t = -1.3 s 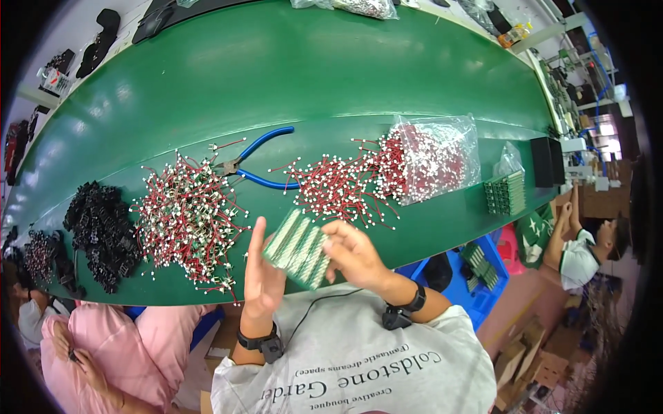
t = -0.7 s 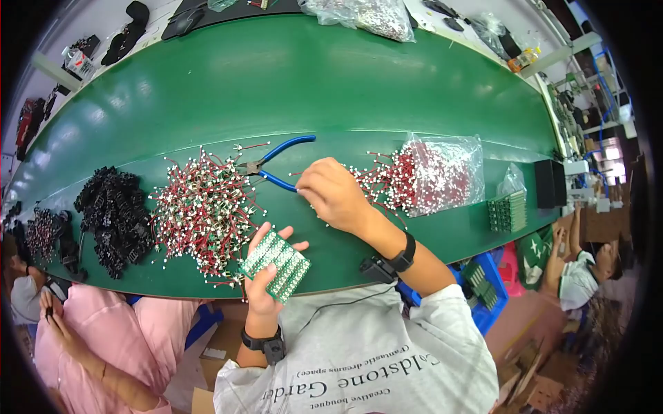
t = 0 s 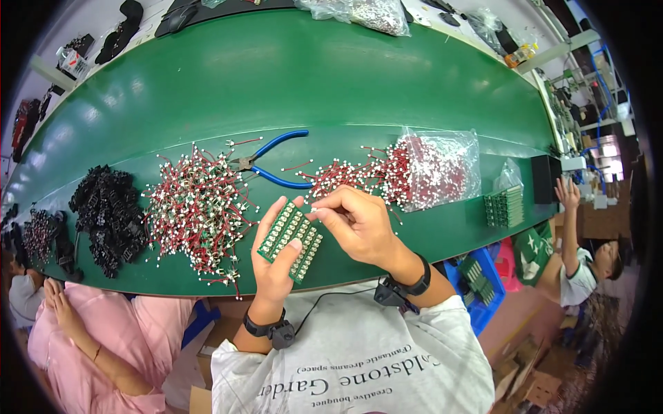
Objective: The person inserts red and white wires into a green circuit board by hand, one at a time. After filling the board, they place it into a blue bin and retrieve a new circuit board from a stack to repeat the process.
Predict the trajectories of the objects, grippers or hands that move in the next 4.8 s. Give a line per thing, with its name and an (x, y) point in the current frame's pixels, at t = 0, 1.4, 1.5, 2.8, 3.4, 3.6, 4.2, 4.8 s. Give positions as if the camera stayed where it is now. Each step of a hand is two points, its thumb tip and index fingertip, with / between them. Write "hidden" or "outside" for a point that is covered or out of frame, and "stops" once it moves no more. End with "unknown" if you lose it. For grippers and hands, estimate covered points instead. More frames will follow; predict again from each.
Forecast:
green circuit board: (291, 241) (301, 249) (301, 249) (264, 243) (279, 239) (280, 237) (284, 238) (288, 245)
red wire with white connectors: (313, 214) (307, 219) (307, 219) (276, 201) hidden hidden hidden hidden
red wire with white connectors: hidden hidden hidden (302, 176) (286, 208) (287, 216) hidden hidden
left hand: (297, 241)/(282, 198) (307, 262)/(299, 215) (306, 263)/(298, 216) (272, 245)/(249, 209) (291, 244)/(263, 206) (292, 243)/(263, 206) (294, 247)/(273, 206) (293, 255)/(280, 212)
right hand: (321, 210)/(319, 206) (315, 221)/(320, 218) (315, 222)/(319, 219) (306, 175)/(300, 174) (299, 212)/(292, 206) (296, 220)/(293, 213) (294, 219)/(299, 213) (299, 222)/(302, 218)

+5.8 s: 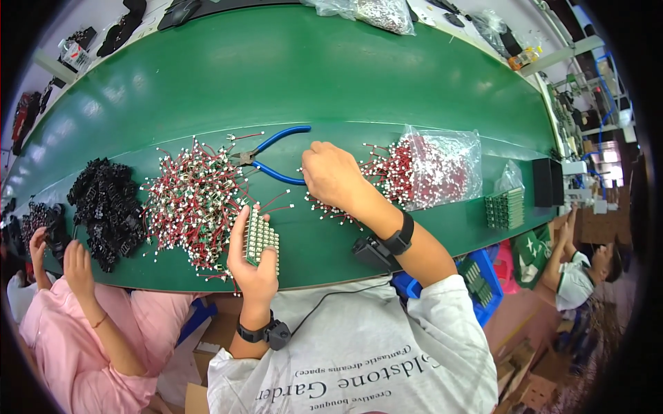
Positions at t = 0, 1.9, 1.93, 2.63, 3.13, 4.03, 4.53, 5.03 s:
green circuit board: (261, 241) (285, 228) (285, 228) (287, 231) (269, 235) (258, 231) (267, 227) (279, 225)
red wire with white connectors: (273, 199) hidden hidden hidden (278, 196) (263, 187) (272, 187) hidden
red wire with white connectors: hidden hidden hidden hidden hidden (314, 149) (293, 189) (292, 202)
left hand: (267, 246)/(247, 206) (291, 236)/(275, 195) (291, 236)/(276, 195) (291, 240)/(279, 198) (274, 246)/(252, 202) (261, 230)/(246, 191) (273, 227)/(258, 190) (288, 235)/(274, 198)
right hand: (309, 168)/(313, 166) (294, 214)/(297, 208) (294, 215)/(298, 209) (296, 215)/(297, 208) (297, 199)/(302, 193) (316, 150)/(315, 145) (303, 189)/(300, 186) (294, 203)/(291, 197)

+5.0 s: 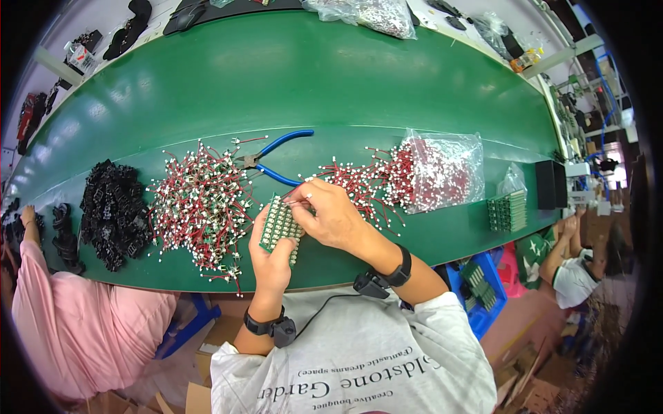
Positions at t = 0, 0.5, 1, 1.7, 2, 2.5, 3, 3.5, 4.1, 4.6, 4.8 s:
green circuit board: (282, 228) (281, 228) (264, 235) (248, 241) (251, 239) (260, 230) (282, 230) (284, 232) (261, 235) stops
red wire with white connectors: (294, 205) (293, 209) (279, 205) (263, 207) (266, 203) (275, 195) hidden hidden hidden hidden hidden
red wire with white connectors: hidden hidden hidden hidden hidden (307, 199) (299, 205) (303, 208) (287, 210) (287, 206) (289, 204)
red wire with white connectors: hidden hidden hidden hidden hidden hidden hidden hidden hidden (323, 144) (322, 159)
left hand: (290, 237)/(277, 201) (291, 241)/(275, 202) (273, 244)/(258, 203) (257, 247)/(240, 209) (258, 246)/(246, 209) (269, 238)/(257, 202) (294, 242)/(277, 203) (293, 245)/(283, 207) (268, 244)/(251, 208) (269, 242)/(253, 204) (271, 240)/(255, 202)
right hand: (296, 206)/(293, 200) (292, 211)/(293, 204) (298, 198)/(297, 192) (299, 185)/(304, 178) (301, 186)/(304, 179) (308, 204)/(308, 199) (303, 212)/(304, 206) (301, 217)/(302, 211) (329, 161)/(330, 158) (331, 138)/(333, 137) (326, 157)/(326, 155)

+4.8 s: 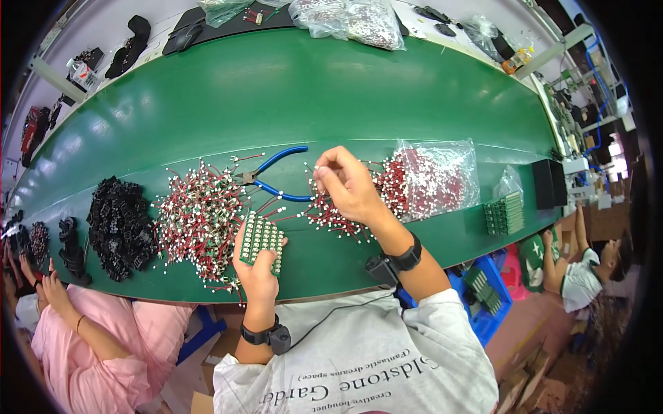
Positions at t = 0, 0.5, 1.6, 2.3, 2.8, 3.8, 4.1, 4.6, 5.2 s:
red wire with white connectors: (316, 173) (291, 222) (292, 223) (277, 221) (274, 217) hidden hidden hidden hidden
red wire with white connectors: hidden hidden hidden hidden (307, 160) (287, 221) (288, 222) (289, 227) (286, 229)
left hand: (270, 251)/(254, 216) (281, 245)/(259, 212) (285, 253)/(262, 216) (260, 256)/(238, 219) (260, 252)/(241, 219) (273, 248)/(252, 216) (274, 250)/(254, 216) (275, 252)/(254, 219) (274, 258)/(252, 222)
right hand: (319, 171)/(319, 169) (294, 219)/(297, 215) (292, 232)/(296, 223) (308, 168)/(311, 161) (313, 159)/(312, 155) (291, 231)/(295, 226) (291, 234)/(296, 229) (293, 233)/(298, 227) (290, 234)/(293, 229)

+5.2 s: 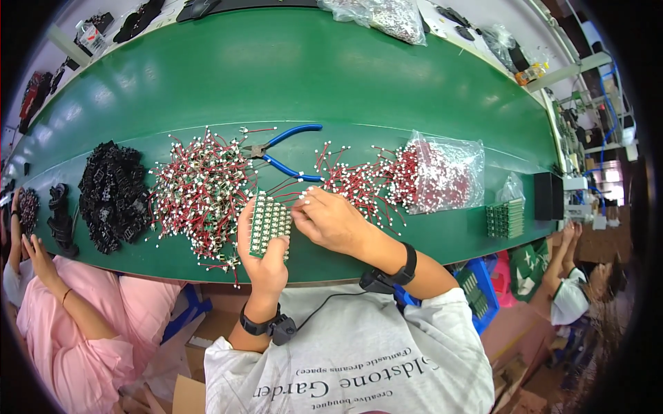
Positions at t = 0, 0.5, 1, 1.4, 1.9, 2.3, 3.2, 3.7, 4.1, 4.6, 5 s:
green circuit board: (270, 225) (268, 226) (245, 230) (247, 231) (264, 217) (272, 210) (281, 213) (284, 218) (261, 215) (270, 217) (276, 217)
red wire with white connectors: hidden hidden hidden hidden (316, 176) (307, 202) (290, 194) (292, 199) (299, 197) (296, 202) (292, 203)
left hand: (278, 237)/(258, 197) (276, 241)/(259, 199) (254, 239)/(233, 203) (256, 242)/(237, 207) (273, 225)/(261, 196) (281, 219)/(266, 188) (293, 226)/(276, 191) (292, 234)/(277, 195) (271, 222)/(251, 187) (278, 225)/(255, 189) (286, 230)/(266, 191)
right hand: (297, 214)/(301, 209) (297, 215)/(299, 211) (327, 158)/(322, 150) (323, 160)/(325, 156) (321, 175)/(320, 172) (309, 206)/(306, 201) (290, 197)/(292, 190) (293, 201)/(296, 195) (300, 201)/(294, 187) (299, 207)/(295, 199) (296, 206)/(295, 197)

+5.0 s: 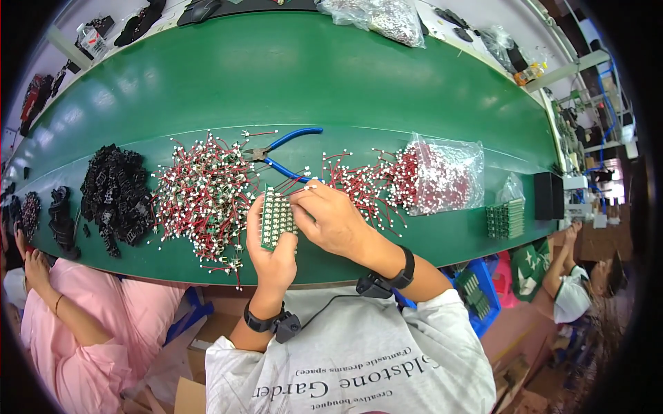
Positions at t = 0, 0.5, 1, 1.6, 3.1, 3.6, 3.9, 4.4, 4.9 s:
green circuit board: (278, 219) (278, 221) (282, 225) (263, 227) (273, 238) (276, 253) (280, 251) (283, 248) (286, 249)
red wire with white connectors: hidden hidden hidden hidden (292, 207) (293, 222) (295, 225) stops
left hand: (288, 233)/(267, 193) (289, 236)/(273, 197) (291, 240)/(278, 202) (270, 237)/(254, 199) (286, 244)/(257, 213) (290, 260)/(255, 230) (293, 260)/(257, 230) (296, 256)/(263, 225) (298, 260)/(270, 226)
right hand: (297, 208)/(296, 200) (297, 212)/(297, 206) (301, 214)/(300, 209) (320, 183)/(321, 175) (305, 213)/(295, 209) (296, 231)/(296, 227) (296, 235)/(293, 230) (299, 234)/(296, 229) (302, 236)/(298, 231)

